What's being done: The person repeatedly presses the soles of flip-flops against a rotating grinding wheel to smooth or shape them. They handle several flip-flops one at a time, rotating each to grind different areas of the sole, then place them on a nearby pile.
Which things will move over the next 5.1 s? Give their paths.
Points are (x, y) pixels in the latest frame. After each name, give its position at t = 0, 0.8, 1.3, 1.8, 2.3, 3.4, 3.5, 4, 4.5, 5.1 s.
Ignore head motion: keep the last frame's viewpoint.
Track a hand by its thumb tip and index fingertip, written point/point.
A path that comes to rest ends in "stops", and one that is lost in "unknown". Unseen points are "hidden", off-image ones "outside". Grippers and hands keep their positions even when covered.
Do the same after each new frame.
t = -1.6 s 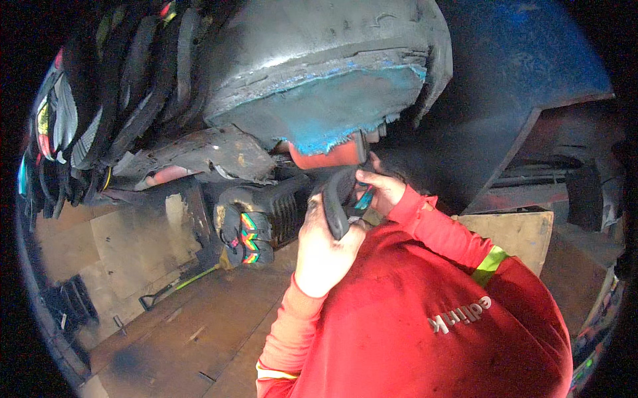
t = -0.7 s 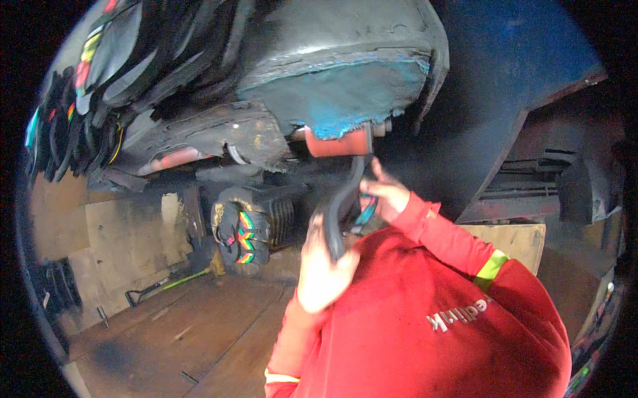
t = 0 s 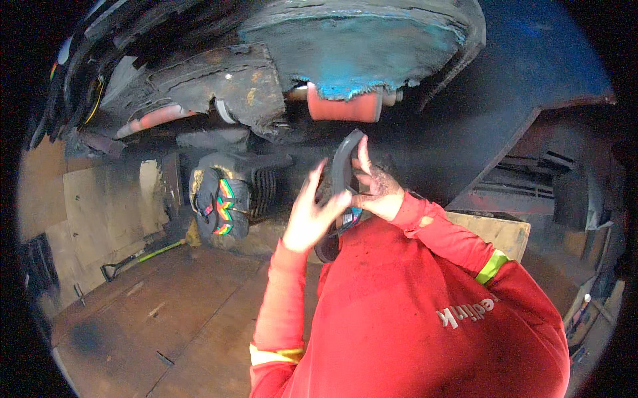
black flip-flop with teal strap: (342, 187) (351, 187) (357, 192) (352, 152) (361, 177) (352, 151) (348, 151) (359, 161) (351, 154) (354, 150)
left hand: (348, 198)/(329, 165) (366, 148)/(364, 138) (368, 168)/(366, 145) (360, 142)/(350, 142) (367, 133)/(350, 147) (362, 143)/(345, 152) (359, 145)/(340, 155) (366, 142)/(351, 152) stops
right hand: (345, 203)/(368, 135) (357, 174)/(349, 136) (359, 195)/(360, 126) (348, 195)/(350, 157) (359, 183)/(350, 157) (351, 182)/(350, 154) (350, 188)/(347, 160) (362, 188)/(361, 158) (354, 187)/(348, 152) (355, 190)/(354, 151)

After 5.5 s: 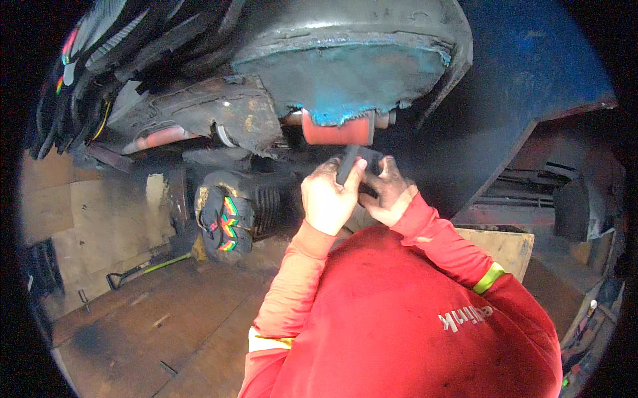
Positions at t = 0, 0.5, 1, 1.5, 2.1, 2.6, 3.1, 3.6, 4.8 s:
black flip-flop with teal strap: (352, 167) (344, 170) (343, 167) (352, 166) (328, 173) (332, 175) (333, 176) (325, 201) (335, 200)
left hand: (362, 166)/(349, 171) (353, 164)/(336, 176) (352, 164)/(334, 176) (359, 168)/(346, 175) (332, 178)/(318, 174) (331, 175)/(321, 179) (331, 181)/(321, 184) (317, 222)/(311, 226) (319, 237)/(316, 238)
right hand: (359, 200)/(352, 167) (345, 204)/(342, 174) (348, 202)/(340, 168) (363, 196)/(359, 175) (353, 159)/(332, 160) (352, 168)/(335, 171) (354, 163)/(334, 166) (353, 179)/(333, 179) (357, 169)/(346, 175)

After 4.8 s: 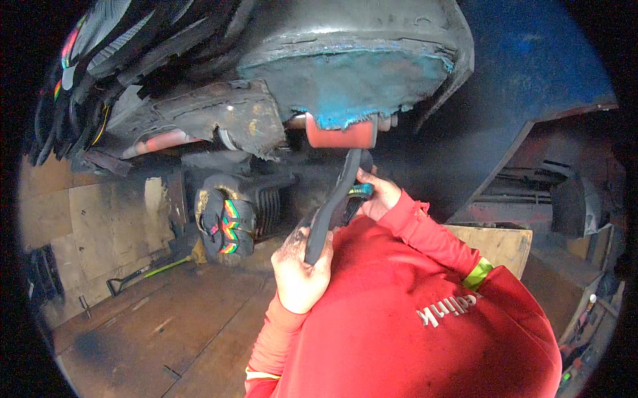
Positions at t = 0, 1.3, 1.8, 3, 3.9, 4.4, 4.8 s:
black flip-flop with teal strap: (337, 201) (337, 199) (331, 212) (343, 201) (360, 197) (348, 198) (346, 186)
left hand: (323, 238)/(320, 239) (328, 241)/(323, 231) (350, 213)/(328, 180) (349, 193)/(336, 165) (357, 190)/(349, 161) (353, 205)/(339, 175) (347, 178)/(344, 168)
right hand: (358, 171)/(347, 176) (353, 166)/(345, 160) (338, 192)/(343, 155) (345, 163)/(334, 160) (355, 155)/(345, 153) (347, 188)/(357, 147) (340, 225)/(338, 175)

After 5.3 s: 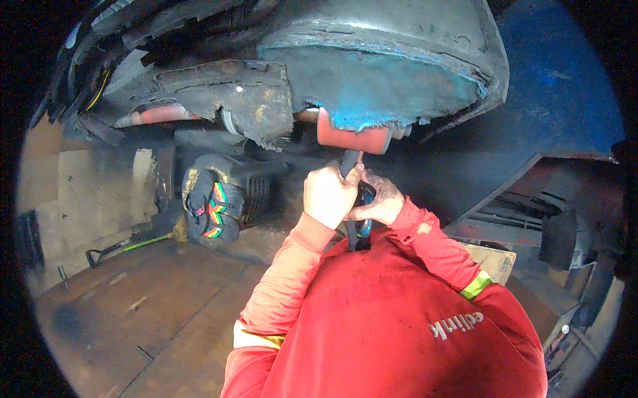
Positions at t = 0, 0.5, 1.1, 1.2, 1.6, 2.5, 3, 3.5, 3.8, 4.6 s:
black flip-flop with teal strap: (357, 197) (359, 199) (352, 176) (349, 178) (352, 180) (346, 175) (357, 177) (345, 180) (338, 175) (342, 175)
left hand: (358, 168)/(342, 175) (361, 173)/(345, 179) (365, 176)/(351, 167) (363, 174)/(348, 170) (366, 174)/(347, 178) (365, 174)/(343, 175) (371, 172)/(351, 177) (358, 164)/(340, 168) (351, 170)/(344, 168) (358, 167)/(340, 169)
right hand: (345, 218)/(349, 175) (349, 225)/(353, 169) (340, 207)/(350, 168) (336, 214)/(343, 175) (340, 215)/(349, 169) (337, 214)/(345, 172) (345, 215)/(352, 168) (334, 219)/(338, 181) (344, 210)/(346, 173) (340, 214)/(345, 172)

